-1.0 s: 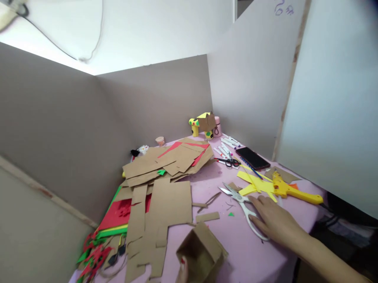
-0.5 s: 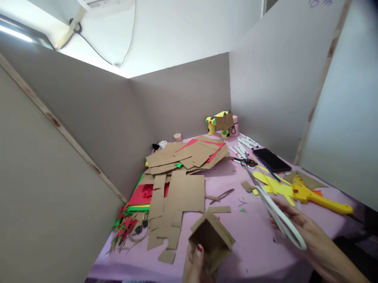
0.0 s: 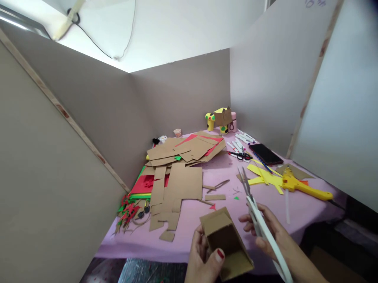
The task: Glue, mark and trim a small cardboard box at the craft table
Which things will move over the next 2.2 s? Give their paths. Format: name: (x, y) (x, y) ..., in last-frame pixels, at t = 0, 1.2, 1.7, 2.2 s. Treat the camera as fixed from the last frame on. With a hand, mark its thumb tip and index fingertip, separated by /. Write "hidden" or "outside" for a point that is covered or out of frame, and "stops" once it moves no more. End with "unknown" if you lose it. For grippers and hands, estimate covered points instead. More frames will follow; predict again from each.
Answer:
small open cardboard box: (226, 243) (233, 247) (233, 248) (228, 255)
white-handled scissors: (260, 220) (248, 230) (249, 226) (246, 235)
left hand: (215, 250)/(212, 221) (242, 269)/(219, 217) (245, 276)/(217, 222) (217, 266)/(207, 218)
right hand: (253, 236)/(247, 208) (239, 243)/(237, 217) (244, 237)/(237, 221) (243, 261)/(234, 219)

